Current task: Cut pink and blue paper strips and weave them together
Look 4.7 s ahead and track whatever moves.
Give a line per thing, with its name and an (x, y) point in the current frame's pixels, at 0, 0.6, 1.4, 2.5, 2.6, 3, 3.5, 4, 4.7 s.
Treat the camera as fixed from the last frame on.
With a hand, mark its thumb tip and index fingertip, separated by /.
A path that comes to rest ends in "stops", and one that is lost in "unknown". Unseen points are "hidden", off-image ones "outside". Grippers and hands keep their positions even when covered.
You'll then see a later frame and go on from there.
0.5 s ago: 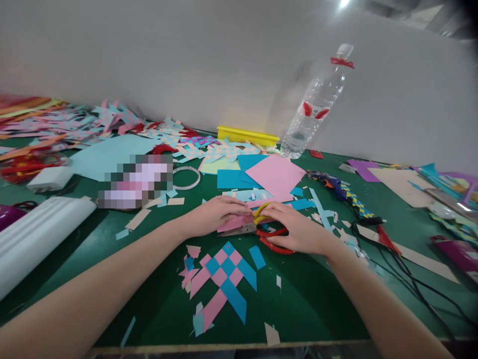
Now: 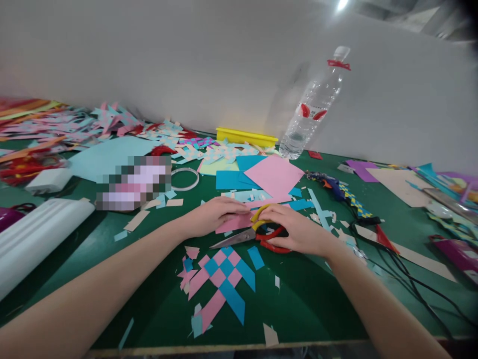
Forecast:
red and yellow handled scissors: (255, 232) (300, 187) (295, 190) (303, 192) stops
long pink paper strip: (243, 221) (258, 218) (256, 214) (246, 204) (249, 202) (265, 189) (224, 194) (216, 194) (211, 203)
left hand: (236, 214)/(252, 211) (240, 234)/(251, 214) (228, 213)/(233, 213) (231, 201)/(230, 183) (220, 188)/(223, 172) (246, 213)/(248, 212) (238, 198)/(236, 220) (244, 202)/(245, 206) (243, 202)/(248, 207)
right hand: (270, 240)/(256, 227) (305, 199)/(310, 187) (296, 197)/(291, 187) (264, 207)/(260, 205) (271, 201)/(266, 200) (270, 196)/(264, 201) (251, 215)/(251, 211) (257, 212)/(258, 213) (259, 211)/(256, 208)

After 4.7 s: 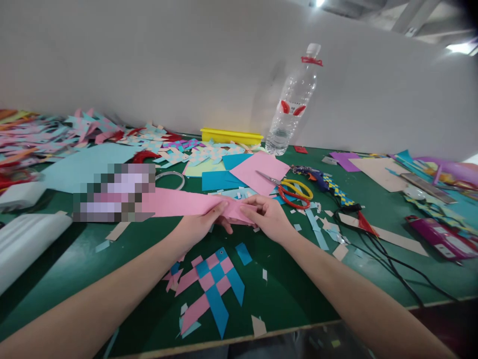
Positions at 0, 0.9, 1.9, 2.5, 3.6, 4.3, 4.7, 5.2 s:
long pink paper strip: (194, 204) (199, 201) (199, 200) (195, 195) stops
left hand: (226, 201)/(233, 205) (224, 201)/(228, 192) (229, 211)/(227, 194) (230, 207)/(230, 204) (227, 204)/(226, 206) stops
right hand: (242, 208)/(241, 206) (247, 213)/(237, 209) (243, 215)/(237, 212) (241, 218)/(248, 206) (242, 214)/(242, 215) stops

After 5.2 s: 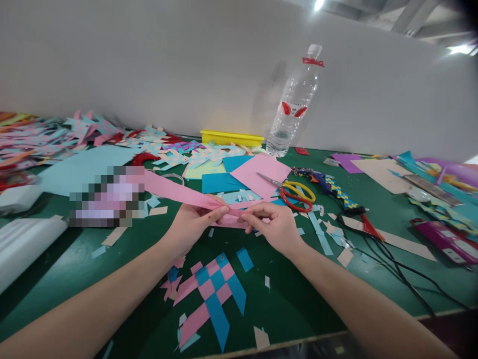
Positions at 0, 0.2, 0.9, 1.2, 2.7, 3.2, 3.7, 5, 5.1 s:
long pink paper strip: (193, 196) (193, 197) (195, 194) (199, 190) (204, 188) (203, 189) (208, 188) stops
left hand: (227, 207)/(226, 211) (227, 208)/(225, 212) (224, 200)/(220, 206) (216, 193)/(214, 195) (204, 186)/(201, 188) (204, 186)/(199, 190) (196, 180)/(193, 180) (185, 176)/(183, 179) (186, 177)/(183, 180)
right hand: (244, 217)/(243, 219) (244, 217)/(243, 219) (245, 215)/(245, 218) (248, 212)/(246, 213) (249, 209)/(248, 212) (250, 207)/(249, 210) (249, 207)/(249, 211) (253, 202)/(254, 204) (253, 202)/(255, 203)

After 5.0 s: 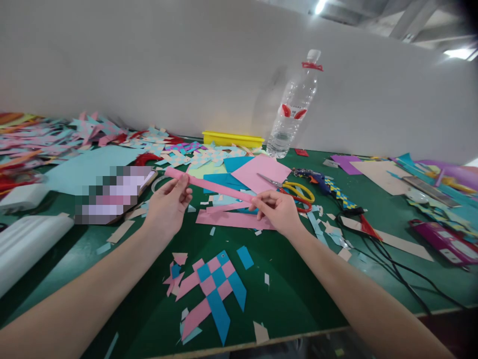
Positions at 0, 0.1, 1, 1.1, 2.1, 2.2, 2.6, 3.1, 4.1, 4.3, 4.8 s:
long pink paper strip: (211, 186) (211, 187) (214, 186) (214, 186) (212, 181) (213, 170) (196, 206) (198, 206) (197, 191) (202, 188) (210, 193)
left hand: (188, 176)/(186, 179) (188, 177)/(186, 179) (182, 174)/(178, 177) (181, 173)/(177, 176) (170, 166)/(172, 174) (173, 165)/(181, 170) (241, 226)/(242, 220) (239, 221)/(236, 229) (235, 214)/(232, 222) (231, 209)/(226, 220) (199, 180)/(195, 190)
right hand: (253, 202)/(255, 204) (254, 201)/(255, 203) (259, 198)/(256, 201) (259, 197)/(257, 201) (260, 198)/(258, 201) (262, 195)/(259, 199) (244, 216)/(243, 221) (242, 224)/(238, 222) (239, 224)/(237, 224) (240, 222)/(240, 227) (242, 222)/(243, 230)

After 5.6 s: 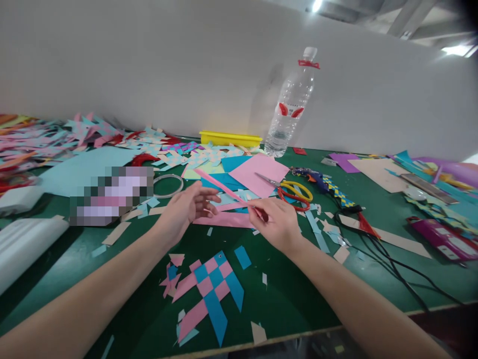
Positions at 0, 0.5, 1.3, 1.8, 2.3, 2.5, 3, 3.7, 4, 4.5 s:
long pink paper strip: (226, 190) (218, 200) (247, 208) (248, 207) (247, 209) (243, 213) (237, 215) (234, 216) stops
left hand: (207, 184)/(215, 191) (227, 205)/(228, 213) (233, 221)/(231, 236) (232, 221)/(232, 238) (231, 223)/(230, 231) (237, 228)/(236, 225) (233, 222)/(228, 234) stops
right hand: (252, 211)/(245, 208) (244, 222)/(231, 210) (244, 208)/(241, 212) (244, 207)/(245, 215) (243, 213)/(239, 213) (239, 216)/(238, 217) (242, 210)/(239, 218) (252, 198)/(254, 209) (265, 187)/(263, 193) (257, 193)/(256, 202)

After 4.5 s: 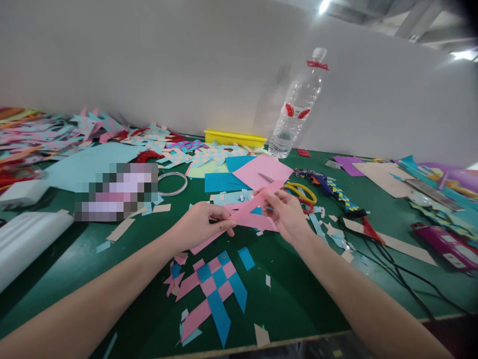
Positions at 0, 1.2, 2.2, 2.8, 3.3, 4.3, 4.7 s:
red and yellow handled scissors: (287, 187) (287, 187) (287, 187) (284, 188) (287, 189) (276, 193) (276, 213)
long pink paper strip: (238, 214) (258, 194) (218, 203) (217, 222) (216, 221) (206, 220) (205, 220)
left hand: (239, 222)/(233, 235) (227, 206)/(224, 214) (159, 172)/(157, 165) (229, 217)/(237, 216) (231, 222)/(238, 216) (225, 212)/(234, 211) (228, 214)/(239, 208)
right hand: (263, 194)/(261, 203) (267, 190)/(268, 204) (261, 198)/(261, 206) (275, 190)/(280, 200) (288, 195)/(293, 191) (282, 207)/(282, 185) (285, 225)/(278, 205)

